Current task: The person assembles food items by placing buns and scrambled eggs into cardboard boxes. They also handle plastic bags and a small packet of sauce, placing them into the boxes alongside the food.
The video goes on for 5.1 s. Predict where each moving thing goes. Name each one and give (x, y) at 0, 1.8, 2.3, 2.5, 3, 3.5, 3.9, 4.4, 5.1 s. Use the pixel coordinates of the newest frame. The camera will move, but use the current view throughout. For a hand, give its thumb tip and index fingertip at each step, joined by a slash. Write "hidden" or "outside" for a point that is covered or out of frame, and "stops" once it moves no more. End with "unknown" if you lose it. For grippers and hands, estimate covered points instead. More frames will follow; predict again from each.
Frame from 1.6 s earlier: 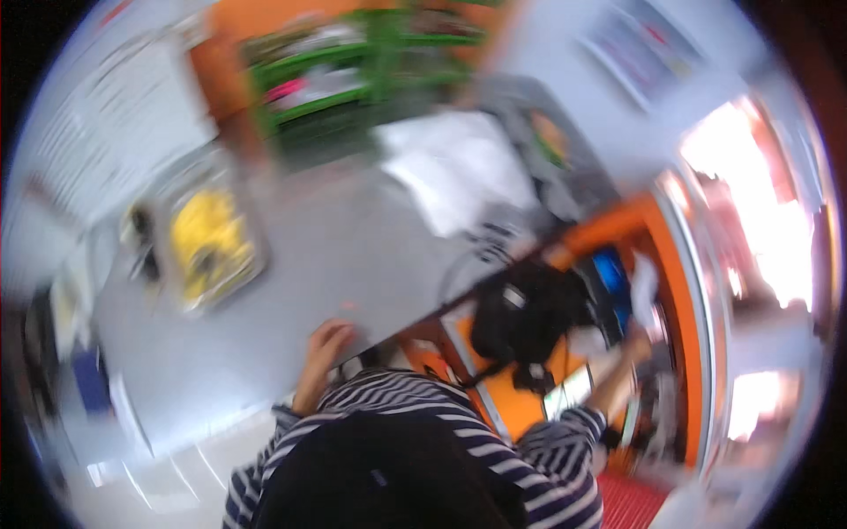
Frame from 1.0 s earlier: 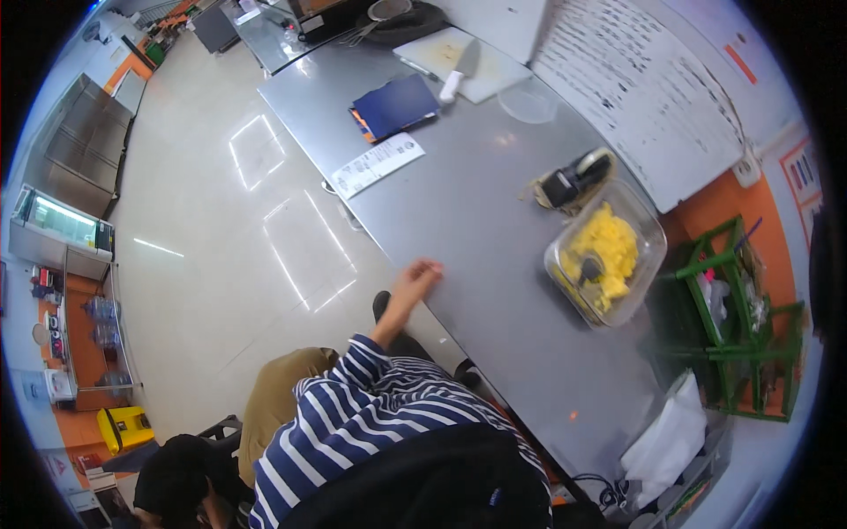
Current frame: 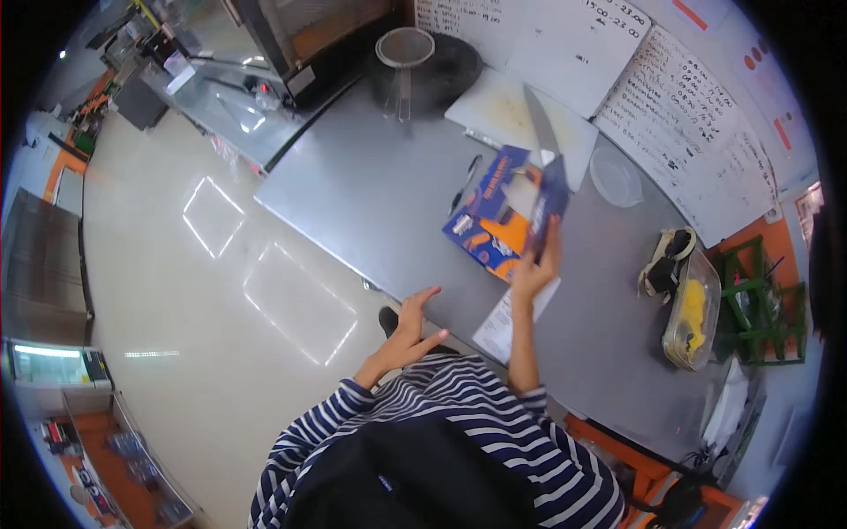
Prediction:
blue and orange cardboard food box: (545, 205) (355, 191) (376, 194) (388, 211) (387, 202) (390, 219) (387, 213) (388, 200) (388, 185)
left hand: (445, 334)/(435, 289) (356, 168)/(398, 153) (383, 196)/(396, 197) (340, 244)/(351, 233) (371, 241)/(390, 231) (367, 250)/(380, 246) (366, 239)/(370, 232) (340, 174)/(346, 162) (368, 218)/(366, 205)
right hand: (527, 238)/(548, 218) (382, 225)/(418, 213) (383, 255)/(394, 240) (394, 251)/(417, 234) (398, 235)/(424, 228) (418, 245)/(428, 240) (427, 241)/(438, 233) (428, 242)/(439, 234) (419, 231)/(431, 225)

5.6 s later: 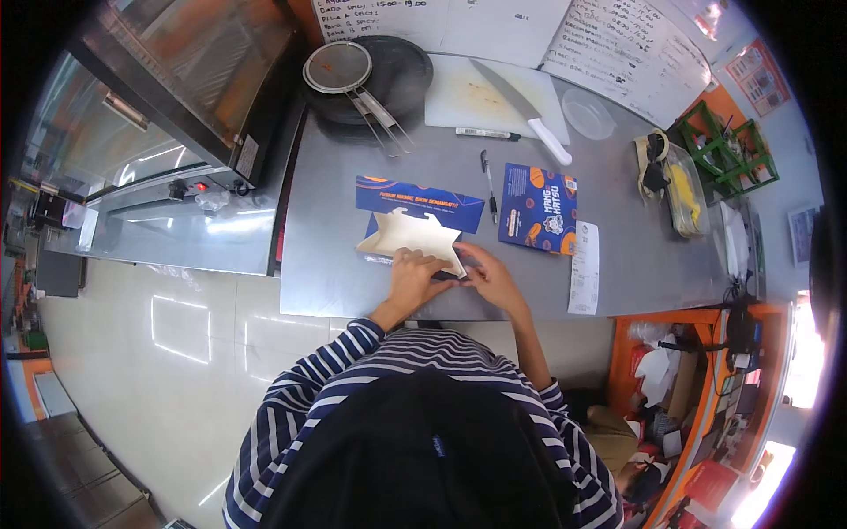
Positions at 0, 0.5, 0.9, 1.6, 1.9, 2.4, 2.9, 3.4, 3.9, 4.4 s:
left hand: (454, 282)/(449, 267) (457, 287)/(452, 271) (458, 286)/(457, 276) (435, 285)/(433, 284) (426, 288)/(422, 288) (432, 282)/(426, 284) (448, 283)/(446, 271) (464, 271)/(454, 271) (460, 270)/(451, 265) (458, 265)/(451, 261)
right hand: (467, 265)/(459, 249) (465, 272)/(463, 258) (468, 275)/(465, 268) (668, 182)/(666, 183) (658, 174)/(654, 174) (656, 191)/(656, 193) (509, 259)/(505, 264) (451, 247)/(459, 249) (460, 251)/(459, 241) (456, 258)/(470, 257)

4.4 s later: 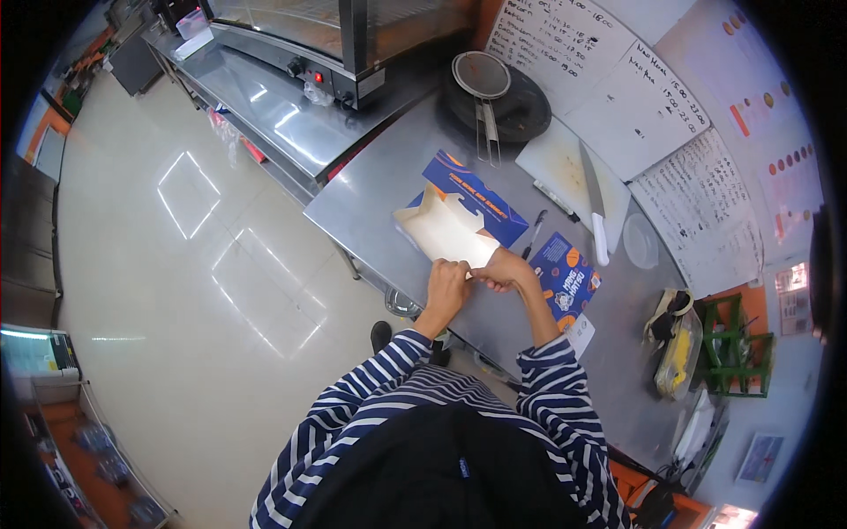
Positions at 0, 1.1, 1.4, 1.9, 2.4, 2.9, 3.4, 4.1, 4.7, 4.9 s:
blue and orange cardboard food box: (457, 218) (453, 222) (452, 221) (452, 228) stops
blue and orange cardboard food box: (564, 278) (564, 278) (564, 278) (564, 278) (564, 278) (564, 278) (573, 314) (527, 377) (548, 382) (550, 381)
left hand: (470, 280)/(467, 272) (456, 283)/(455, 271) (459, 279)/(451, 269) (456, 280)/(450, 261) (451, 289)/(445, 247) (373, 313)/(358, 284) (389, 353)/(408, 323) (493, 364)/(545, 327) (550, 338)/(574, 298) (551, 359)/(587, 304)
right hand: (473, 274)/(484, 280) (460, 273)/(481, 259) (469, 290)/(478, 281) (527, 368)/(531, 367) (549, 375)/(568, 370) (551, 372)/(575, 369) (559, 343)/(569, 335) (511, 410)/(518, 392) (536, 404)/(529, 402) (541, 396)/(535, 397)

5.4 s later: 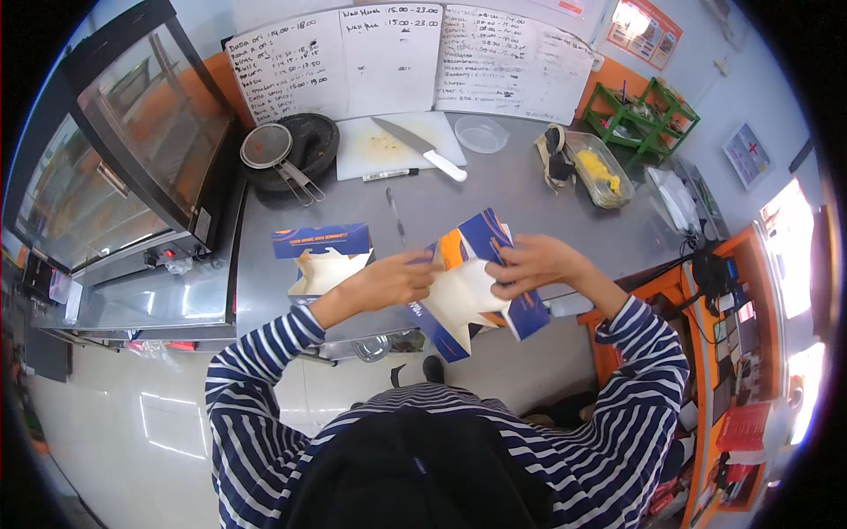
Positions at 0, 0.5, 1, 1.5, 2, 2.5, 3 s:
blue and orange cardboard food box: (474, 284) (440, 248) (428, 248) (422, 255) (272, 270) hidden hidden
left hand: (410, 300)/(426, 291) (426, 302)/(427, 295) (411, 294)/(412, 287) (394, 355)/(396, 334) (210, 438)/(209, 431) (134, 425)/(137, 424) (82, 380)/(84, 382)
right hand: (511, 269)/(500, 283) (482, 252)/(470, 231) (470, 252)/(469, 245) (454, 247)/(466, 249) (232, 247)/(247, 231) (73, 307)/(72, 303) (46, 230)/(42, 227)

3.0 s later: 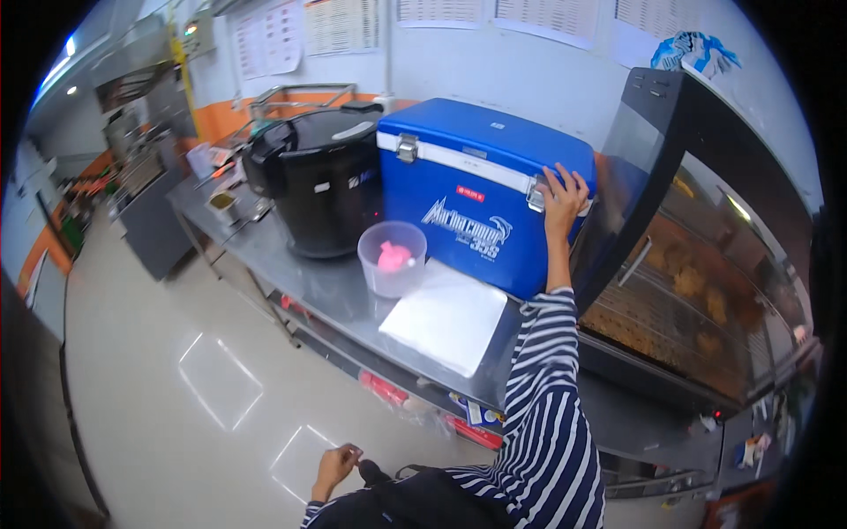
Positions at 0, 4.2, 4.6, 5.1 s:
blue cooler lid: (487, 138) (518, 72) (508, 75) (528, 164)
white paper-wrapped bun: hidden hidden (521, 118) (507, 336)
white paper-wrapped bun: hidden (480, 211) (501, 108) (471, 299)
left hand: (361, 453)/(360, 454) (499, 208)/(501, 210) (488, 93)/(507, 112) (461, 270)/(501, 295)
right hand: (546, 188)/(546, 174) (587, 53)/(583, 45) (584, 81)/(573, 67) (554, 236)/(554, 229)

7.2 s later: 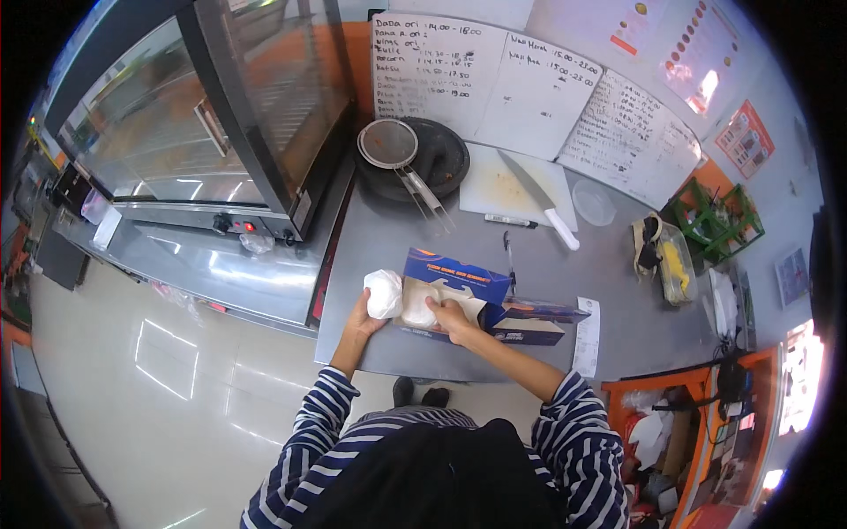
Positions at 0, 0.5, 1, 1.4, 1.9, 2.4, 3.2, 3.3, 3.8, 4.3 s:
blue and orange cardboard food box: (532, 321) (535, 322) (523, 318) (524, 325) (524, 306) stops
white paper-wrapped bun: (384, 294) (365, 329) (530, 332) (511, 332) (501, 326) (501, 306) (507, 302) stops
left hand: (367, 286)/(387, 277) (354, 325)/(368, 308) (534, 315)/(535, 319) (514, 324)/(499, 304) (468, 355)/(474, 325) (461, 333)/(468, 316) (570, 387)/(573, 375) (602, 384)/(603, 375) (656, 358)/(655, 353) (654, 355)/(650, 351)
right hand: (428, 295)/(438, 301) (516, 343)/(524, 332) (513, 364)/(510, 353) (518, 362)/(532, 340) (494, 343)/(515, 313) (490, 329)/(496, 306) (628, 409)/(631, 402) (649, 409)/(652, 403) (716, 313)/(717, 308) (722, 219)/(724, 218)

